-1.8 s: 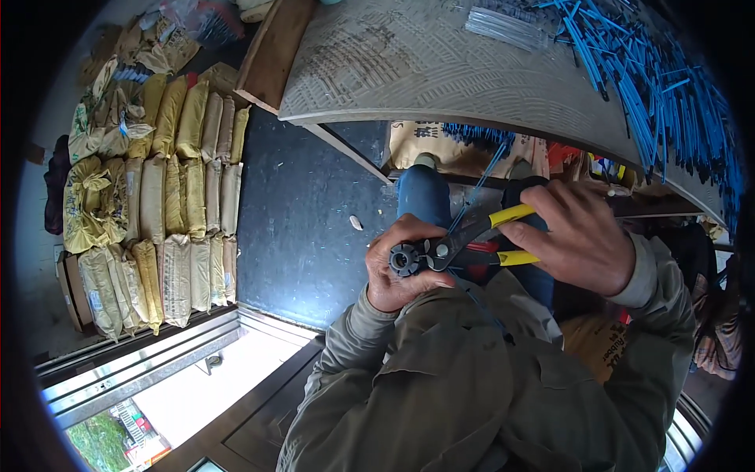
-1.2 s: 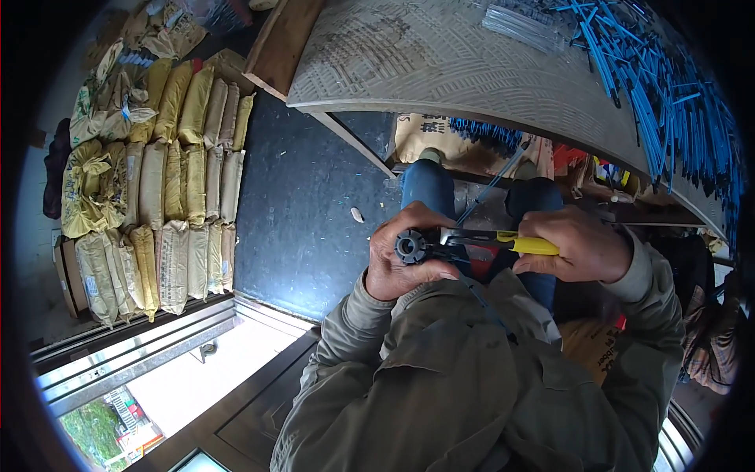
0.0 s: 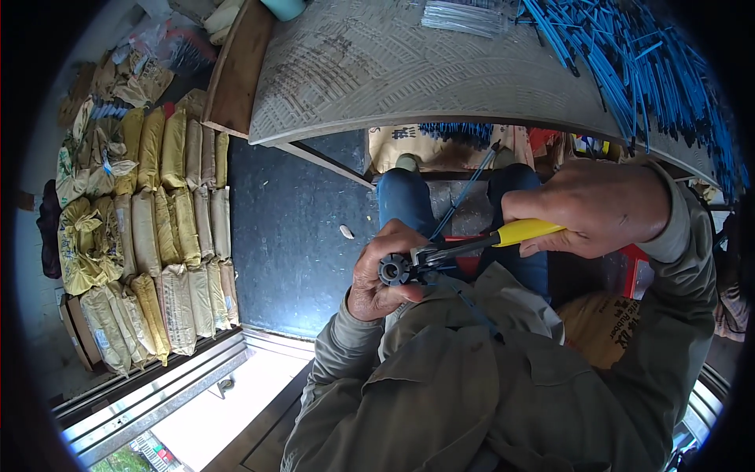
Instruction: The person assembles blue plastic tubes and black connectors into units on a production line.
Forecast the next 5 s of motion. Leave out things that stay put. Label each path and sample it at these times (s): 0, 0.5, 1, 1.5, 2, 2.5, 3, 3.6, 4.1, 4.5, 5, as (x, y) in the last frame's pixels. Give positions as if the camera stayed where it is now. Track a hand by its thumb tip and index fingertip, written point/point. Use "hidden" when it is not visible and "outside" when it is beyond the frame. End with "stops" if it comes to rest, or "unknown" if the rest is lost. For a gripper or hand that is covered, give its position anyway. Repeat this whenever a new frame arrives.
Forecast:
yellow-handled cutting pliers: (486, 240) (469, 209) (489, 62) (503, 73) stops
bundle of blue ribs with black connectors: (422, 273) (408, 252) (327, 250) (365, 279) (402, 265) (409, 238) (415, 280) (423, 279) (449, 293) (435, 284) (424, 265)
left hand: (421, 309)/(416, 245) (389, 276)/(389, 208) (231, 253)/(263, 205) (287, 226)/(310, 207) (360, 234)/(384, 226) (402, 235)/(401, 212) (424, 289)/(400, 250) (417, 287)/(414, 265) (431, 289)/(428, 291) (435, 299)/(425, 288) (418, 283)/(422, 260)
right hand: (528, 263)/(523, 231) (504, 232)/(492, 191) (494, 123)/(485, 82) (389, 276)/(358, 254) (422, 300)/(399, 265) (422, 245)/(412, 224) (428, 285)/(429, 267) (435, 287)/(441, 272) (453, 295)/(458, 284) (444, 293)/(445, 264) (447, 281)/(427, 230)

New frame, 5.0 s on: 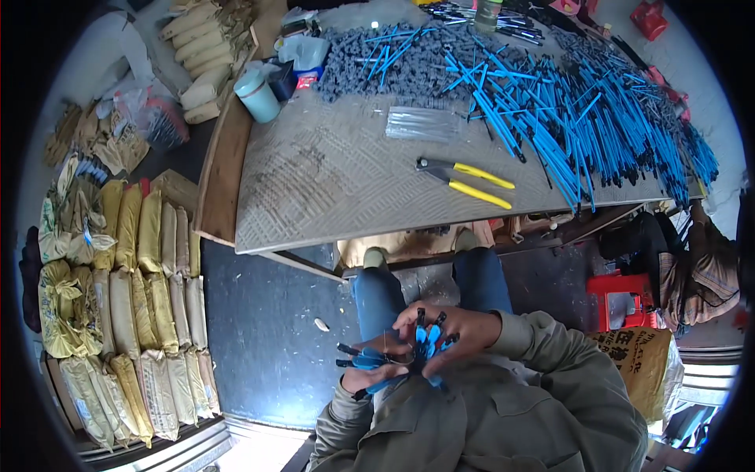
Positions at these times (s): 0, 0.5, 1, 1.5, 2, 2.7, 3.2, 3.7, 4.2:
bundle of blue ribs with black connectors: (407, 356) (385, 347) (378, 328) (380, 343) (428, 368) (438, 385) (433, 382) stops
gray plastic slotted hub sleeve: hidden hidden hidden (386, 40) (423, 337) (441, 375) (439, 369) (431, 374) (429, 372)
left hand: (403, 372)/(404, 352) (387, 359)/(392, 343) (380, 341)/(385, 330) (382, 357)/(389, 338) (422, 381)/(422, 363) (441, 390)/(437, 367) (433, 387)/(422, 369) (433, 387)/(416, 372) (425, 383)/(420, 363)
right hand: (429, 369)/(407, 329) (425, 62)/(422, 61) (377, 54)/(374, 51) (378, 49)/(376, 48) (433, 346)/(416, 313) (451, 380)/(432, 348) (444, 368)/(435, 363) (440, 371)/(429, 364) (442, 390)/(433, 352)

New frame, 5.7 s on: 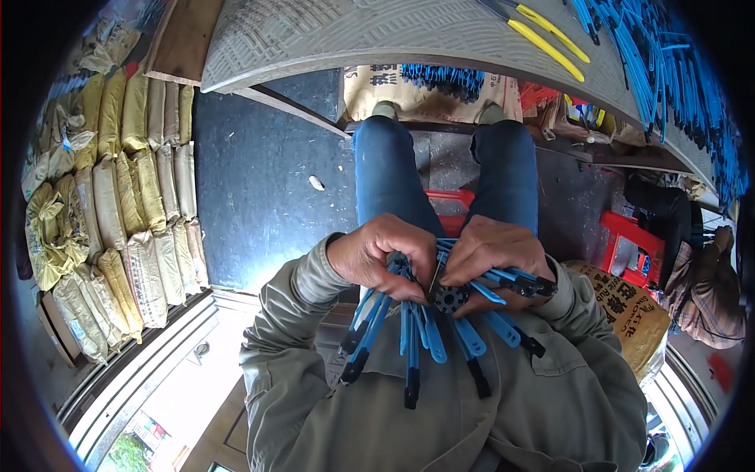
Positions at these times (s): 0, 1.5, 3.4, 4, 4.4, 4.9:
yellow-handled cutting pliers: (523, 21) (523, 21) (523, 21) (523, 21) (521, 16) (574, 178)
bundle of blue ribs with black connectors: (436, 304) (415, 210) (419, 286) (424, 275) (425, 268) (416, 266)
gray plastic slotted hub sleeve: (447, 297) (426, 201) (418, 287) (425, 275) (425, 270) (415, 267)
left hand: (419, 306)/(418, 288) (295, 215)/(297, 186) (444, 310)/(434, 266) (458, 287)/(441, 256) (450, 270)/(440, 254) (447, 271)/(435, 249)
right hand: (458, 318)/(455, 284) (424, 233)/(432, 199) (437, 290)/(434, 280) (445, 274)/(450, 261) (531, 29)/(543, 23) (554, 191)/(551, 171)

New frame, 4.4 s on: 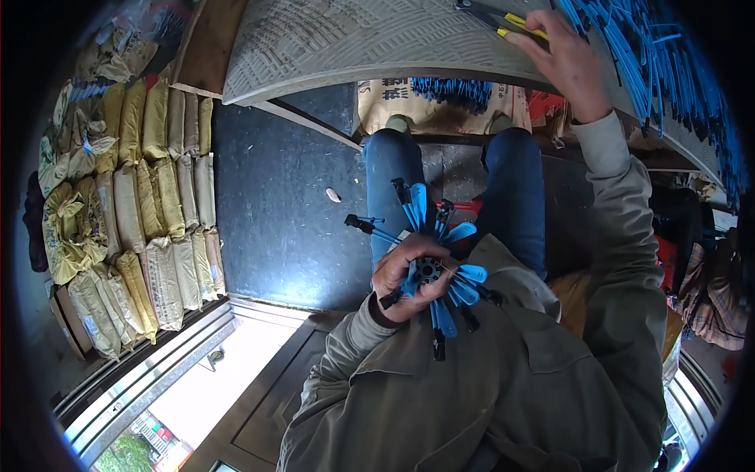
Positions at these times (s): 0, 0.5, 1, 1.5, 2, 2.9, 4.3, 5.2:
yellow-handled cutting pliers: (510, 25) (563, 172) (493, 222) (494, 223) (493, 210) (499, 251) (515, 238) (496, 232)
bundle of blue ribs with black connectors: (428, 267) (420, 265) (427, 272) (436, 279) (439, 284) (425, 269) (431, 274) (425, 264)
gray plastic slotted hub sleeve: (428, 269) (419, 267) (425, 276) (436, 282) (438, 287) (423, 270) (429, 278) (421, 270)
left hand: (453, 270)/(442, 253) (450, 270)/(438, 249) (455, 287)/(441, 255) (458, 290)/(446, 262) (456, 295)/(450, 272) (450, 268)/(449, 247) (451, 275)/(456, 252) (464, 283)/(446, 240)
right hand: (521, 36)/(532, 30) (547, 188)/(542, 169) (500, 221)/(496, 211) (507, 214)/(517, 199) (499, 195)/(519, 183) (471, 276)/(476, 257) (507, 241)/(505, 223) (487, 221)/(490, 209)

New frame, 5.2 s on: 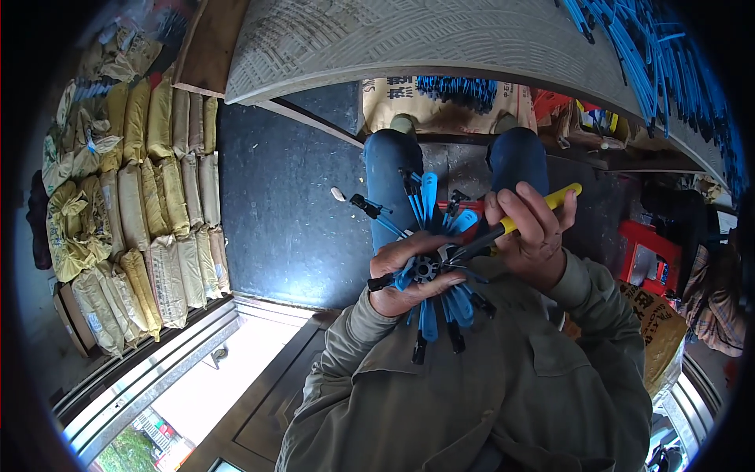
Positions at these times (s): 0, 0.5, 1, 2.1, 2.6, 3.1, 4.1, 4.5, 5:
yellow-handled cutting pliers: (499, 231) (504, 245) (504, 283) (505, 285) (498, 254) (510, 271) (509, 265) (504, 262) (505, 260)
bundle of blue ribs with black connectors: (427, 263) (422, 270) (428, 279) (433, 278) (433, 270) (434, 280) (437, 273) (433, 275) (432, 276)
left hand: (467, 283)/(449, 239) (462, 297)/(448, 241) (459, 312)/(466, 261) (451, 316)/(464, 260) (462, 298)/(448, 243) (457, 311)/(455, 257) (462, 311)/(456, 261) (456, 313)/(442, 265) (461, 307)/(438, 274)
right hand: (491, 220)/(493, 208) (512, 258)/(515, 232) (528, 323)/(507, 287) (552, 305)/(512, 274) (518, 254)/(515, 246) (540, 297)/(529, 273) (529, 285)/(525, 268) (537, 249)/(533, 236) (532, 245)/(525, 236)

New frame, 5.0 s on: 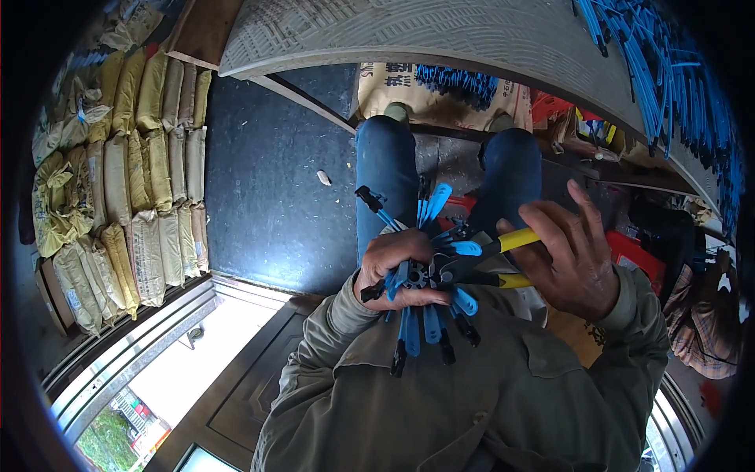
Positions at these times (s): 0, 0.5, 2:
bundle of blue ribs with black connectors: (419, 273) (421, 282) (432, 264)
left hand: (446, 306)/(425, 270) (450, 311)/(425, 280) (442, 320)/(448, 256)
right hand: (524, 250)/(518, 241) (513, 245)/(518, 245) (547, 285)/(527, 258)

